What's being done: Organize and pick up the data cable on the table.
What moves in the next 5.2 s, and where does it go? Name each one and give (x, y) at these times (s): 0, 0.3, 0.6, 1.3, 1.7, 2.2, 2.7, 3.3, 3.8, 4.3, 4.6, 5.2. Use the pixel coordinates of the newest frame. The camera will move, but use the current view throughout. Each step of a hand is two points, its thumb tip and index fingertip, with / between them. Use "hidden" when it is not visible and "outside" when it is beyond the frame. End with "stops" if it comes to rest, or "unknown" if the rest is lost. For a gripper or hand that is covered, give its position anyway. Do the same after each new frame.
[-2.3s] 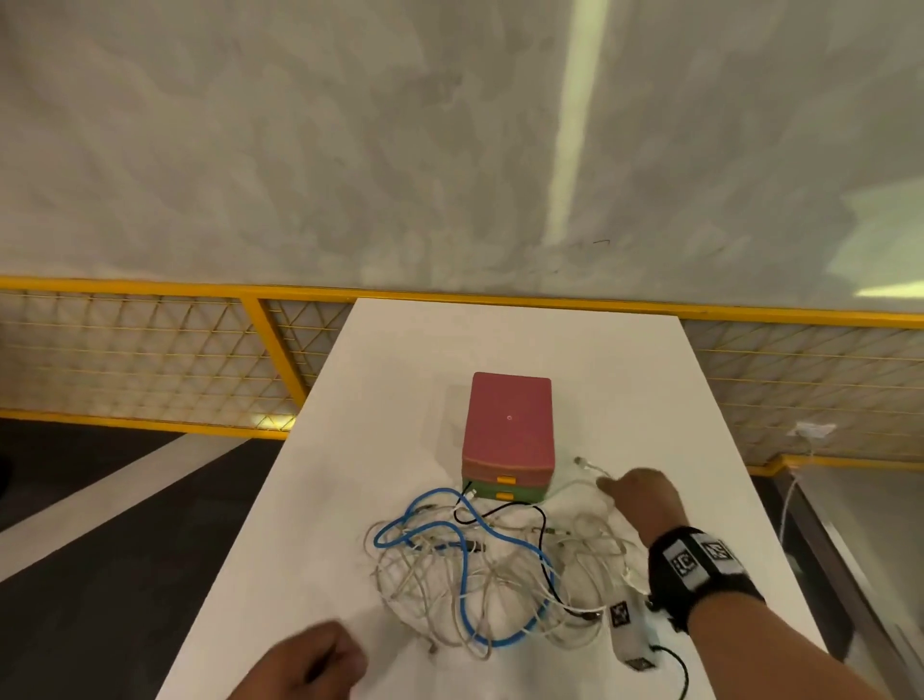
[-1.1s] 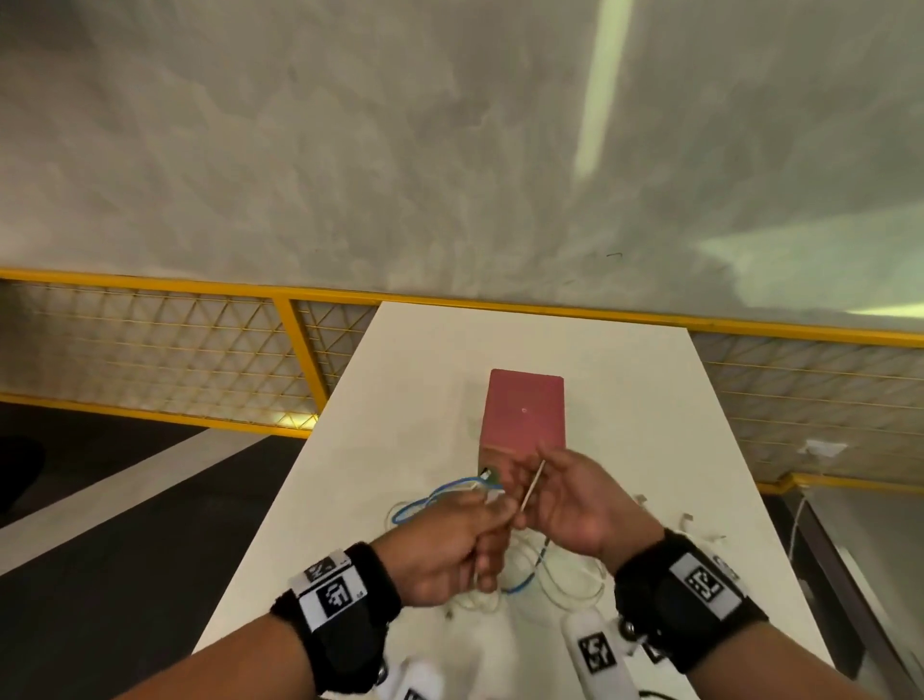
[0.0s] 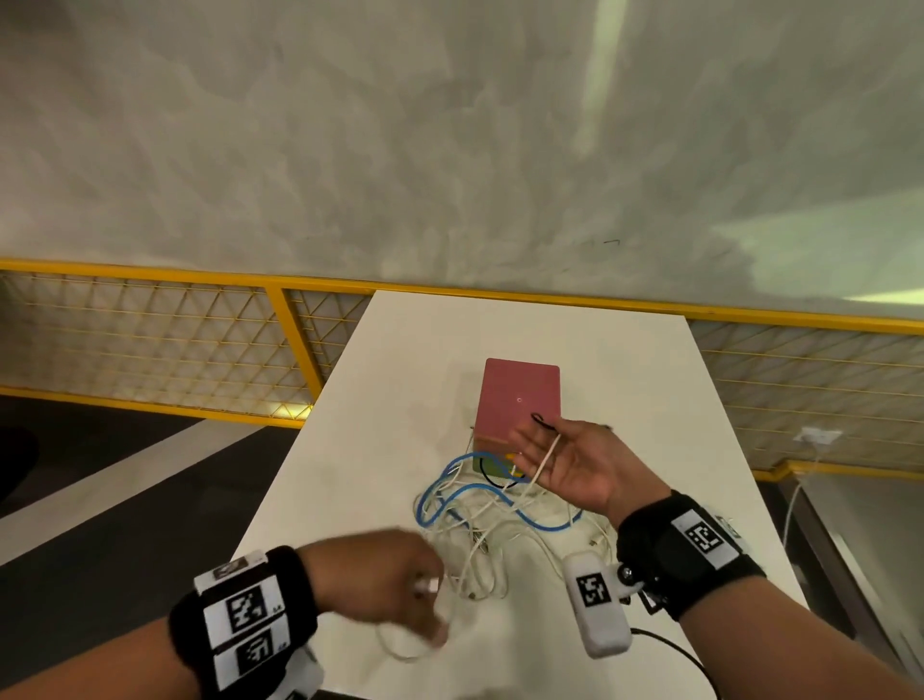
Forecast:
bunch of white data cables: (484, 538) (512, 453) (515, 544) (520, 506) (477, 611) (443, 537) (446, 519) (491, 482) (505, 434) (474, 468) (479, 555) (522, 455)
short black cable: (537, 423) (506, 427) (550, 435) (542, 431) (562, 467) (488, 555) (497, 546) stops
left hand: (453, 632)/(416, 611) (533, 465)/(531, 470) (518, 583)/(498, 576) (538, 475)/(526, 489) (485, 671)/(485, 660) (463, 521)/(484, 525) (480, 430)/(485, 488) (513, 382)/(544, 402) (524, 356)/(560, 373) (471, 378)/(489, 428) (451, 584)/(403, 638) (550, 441)/(549, 446)
right hand: (544, 426)/(529, 423) (520, 427)/(485, 442) (542, 427)/(534, 433) (513, 435)/(488, 444) (540, 455)/(534, 454) (549, 581)/(590, 602) (655, 490)/(652, 488) (600, 391)/(604, 395) (547, 402)/(542, 383) (554, 413)/(544, 420) (587, 418)/(577, 421) (552, 409)/(512, 409)

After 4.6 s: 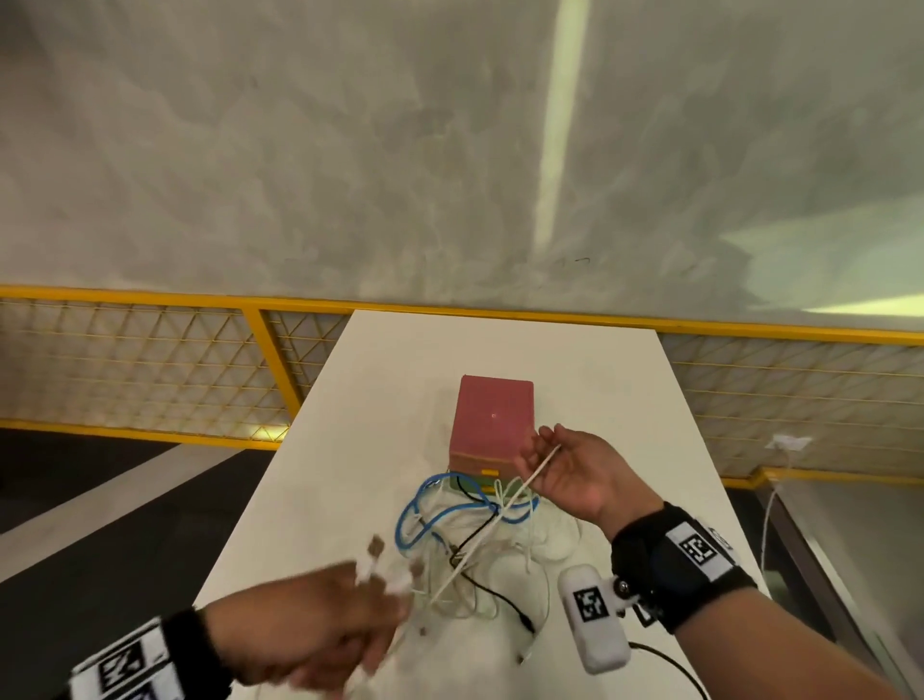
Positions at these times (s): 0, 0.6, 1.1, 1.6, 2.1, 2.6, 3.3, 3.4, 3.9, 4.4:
bunch of white data cables: (455, 574) (491, 472) (440, 594) (489, 546) (482, 533) (455, 577) (427, 511) (426, 513) (440, 489) (492, 441)
left hand: (416, 602)/(368, 661) (517, 457)/(517, 461) (440, 603)/(407, 603) (490, 583)/(485, 577) (508, 521)/(500, 523) (478, 611)/(472, 612) (460, 486)/(468, 495) (460, 488)/(467, 496) (458, 422)/(481, 437) (502, 393)/(530, 401)
right hand: (555, 432)/(545, 436) (520, 424)/(481, 426) (523, 469)/(508, 471) (511, 475)/(496, 477) (483, 486)/(459, 492) (583, 459)/(584, 471) (569, 460)/(555, 455) (564, 470)/(554, 469) (542, 408)/(529, 391) (510, 398)/(498, 387)

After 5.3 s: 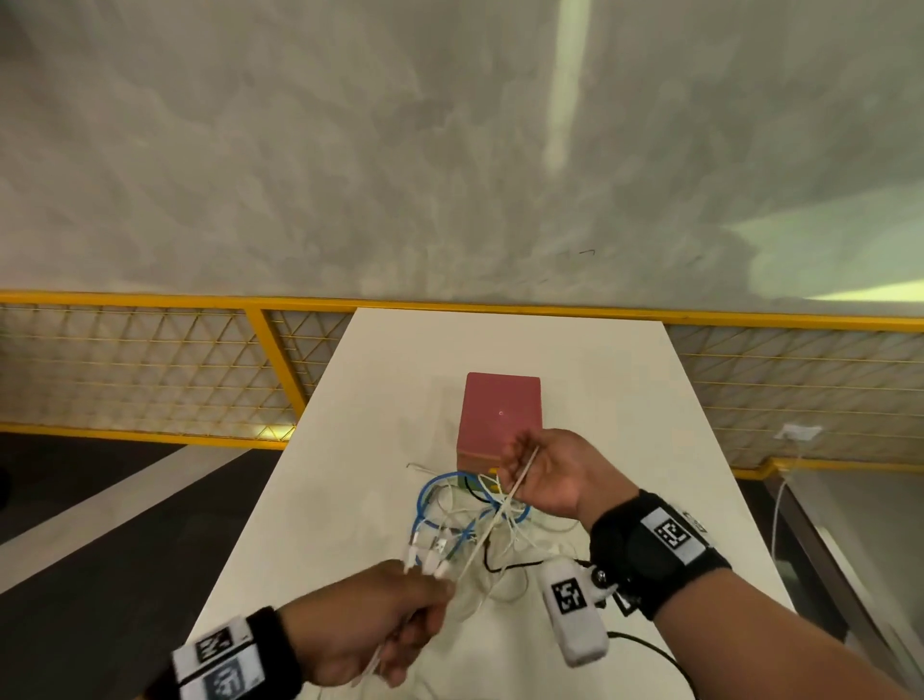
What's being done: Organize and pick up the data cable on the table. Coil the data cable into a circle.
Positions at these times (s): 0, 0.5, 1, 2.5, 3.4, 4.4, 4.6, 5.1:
bunch of white data cables: (455, 570) (495, 452) (507, 490) (460, 595) (467, 570) (355, 569) (356, 570) (341, 564)
blue data cable: (462, 505) (462, 505) (462, 505) (462, 505) (462, 505) (462, 505) (462, 505) (490, 492)
left hand: (456, 587)/(432, 626) (520, 411)/(524, 434) (511, 478)/(514, 487) (484, 624)/(453, 621) (495, 597)/(467, 598) (379, 503)/(405, 522) (382, 518)/(412, 517) (371, 472)/(403, 508)
right hand: (529, 441)/(521, 440) (509, 427)/(475, 426) (513, 421)/(483, 433) (555, 438)/(543, 442) (531, 448)/(523, 454) (540, 503)/(535, 513) (533, 543)/(535, 550) (499, 518)/(498, 523)

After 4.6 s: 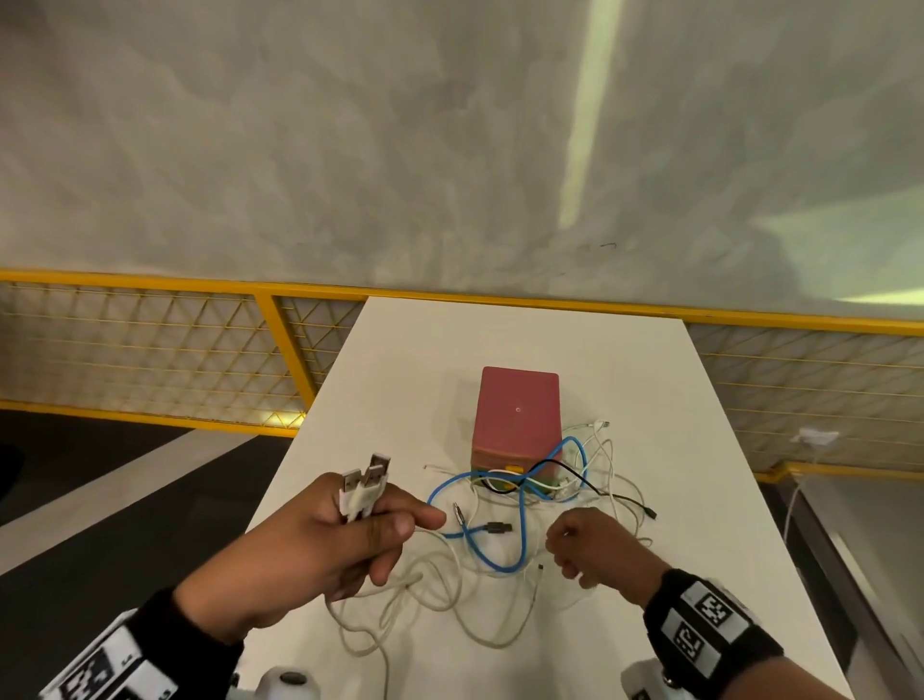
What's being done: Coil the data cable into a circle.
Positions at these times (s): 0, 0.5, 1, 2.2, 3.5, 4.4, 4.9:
bunch of white data cables: (378, 577) (359, 567) (441, 484) (392, 509) (489, 449) (376, 501) (414, 492)
blue data cable: (514, 502) (524, 499) (478, 478) (536, 673) (517, 695) (469, 629) (469, 628)
left hand: (407, 522)/(436, 521) (391, 470)/(424, 509) (449, 406)/(492, 432) (437, 453)/(433, 505) (534, 468)/(525, 465) (399, 370)/(433, 412) (453, 389)/(483, 416)
right hand: (551, 546)/(552, 553) (516, 518)/(515, 523) (540, 466)/(530, 463) (548, 400)/(547, 406) (528, 404)/(501, 414) (619, 580)/(611, 579) (553, 580)/(567, 568)

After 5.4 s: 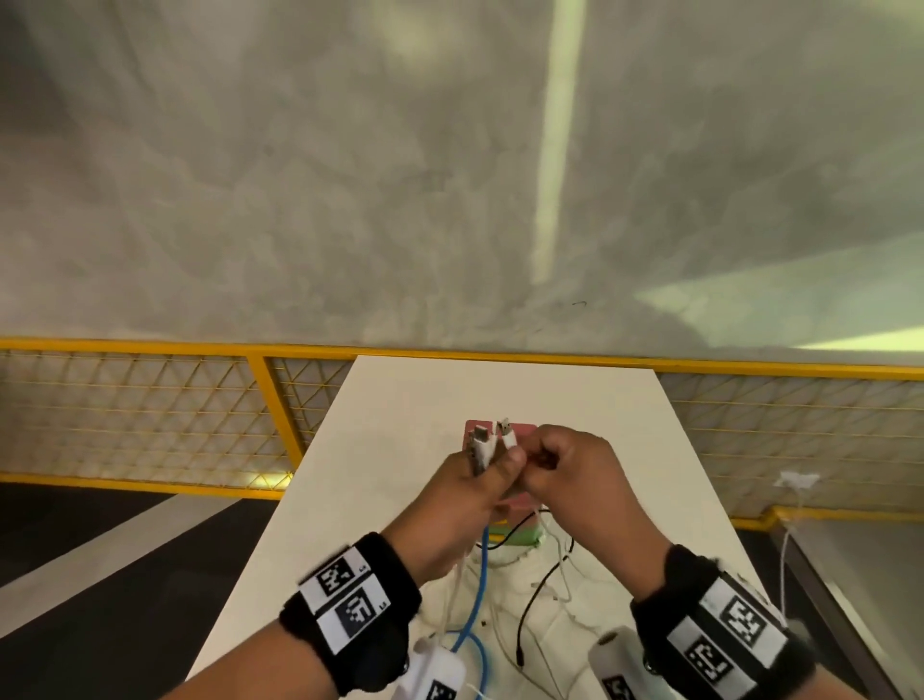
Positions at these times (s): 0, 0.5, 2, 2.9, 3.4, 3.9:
bunch of white data cables: (488, 483) (461, 494) (462, 625) (471, 596) (407, 551) (418, 534)
blue data cable: (476, 606) (481, 598) outside outside (449, 659) (446, 637)
left hand: (512, 448)/(539, 445) (465, 411)/(502, 420) (478, 679)/(468, 665) (499, 624)/(493, 610) (442, 465)/(456, 481) (439, 454)/(475, 486)
right hand: (513, 470)/(514, 473) (524, 477)/(513, 501) (556, 447)/(553, 454) (569, 448)/(554, 450) outside (565, 591)/(570, 588)

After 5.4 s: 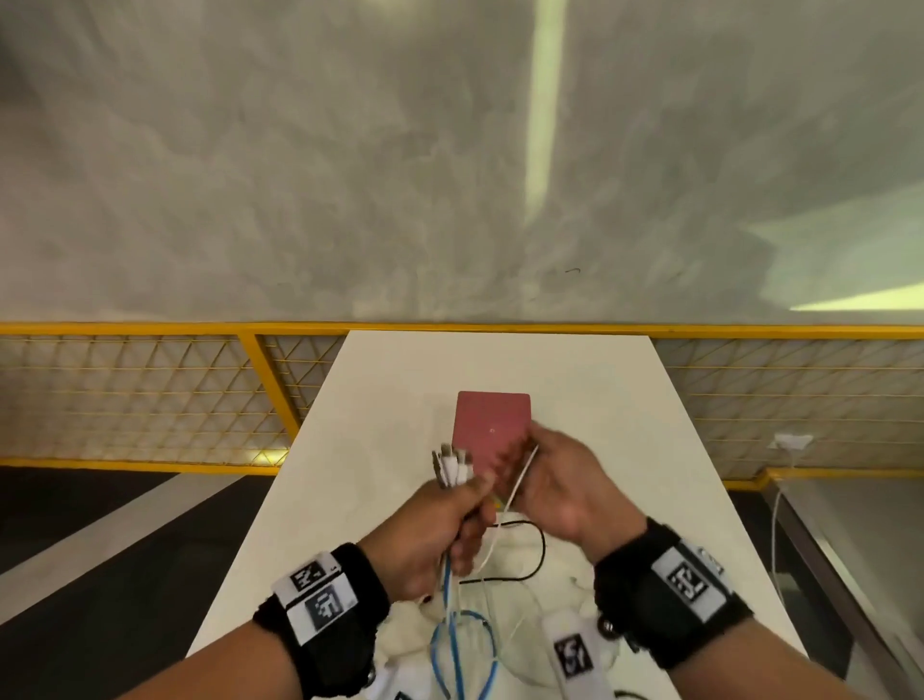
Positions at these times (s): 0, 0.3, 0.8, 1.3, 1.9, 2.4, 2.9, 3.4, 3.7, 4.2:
bunch of white data cables: (456, 527) (396, 620) (491, 473) (425, 629) (487, 508) (400, 562) (467, 545) (392, 548) (437, 514) (434, 528)
blue data cable: (455, 635) (458, 642) (456, 594) outside (454, 636) (370, 691) (425, 668) (388, 658) (433, 583) (427, 574)
short black cable: (540, 546) (540, 546) (540, 546) (540, 546) (540, 546) (540, 546) (540, 546) (540, 546) (515, 609) (519, 522)
left hand: (487, 471)/(487, 517) (425, 622)/(388, 656) (526, 443)/(531, 446) (451, 660)/(448, 646) (518, 500)/(519, 495) (436, 554)/(422, 548) (502, 557)/(493, 553) (440, 518)/(432, 505) (475, 447)/(474, 464) (475, 467)/(476, 485)
right hand: (527, 427)/(514, 443) (592, 423)/(581, 426) (516, 422)/(481, 424) (595, 404)/(588, 402) (522, 435)/(494, 439) (534, 435)/(513, 445) (530, 443)/(519, 450) (513, 565)/(508, 569) (478, 537)/(475, 550) (477, 548)/(465, 554)

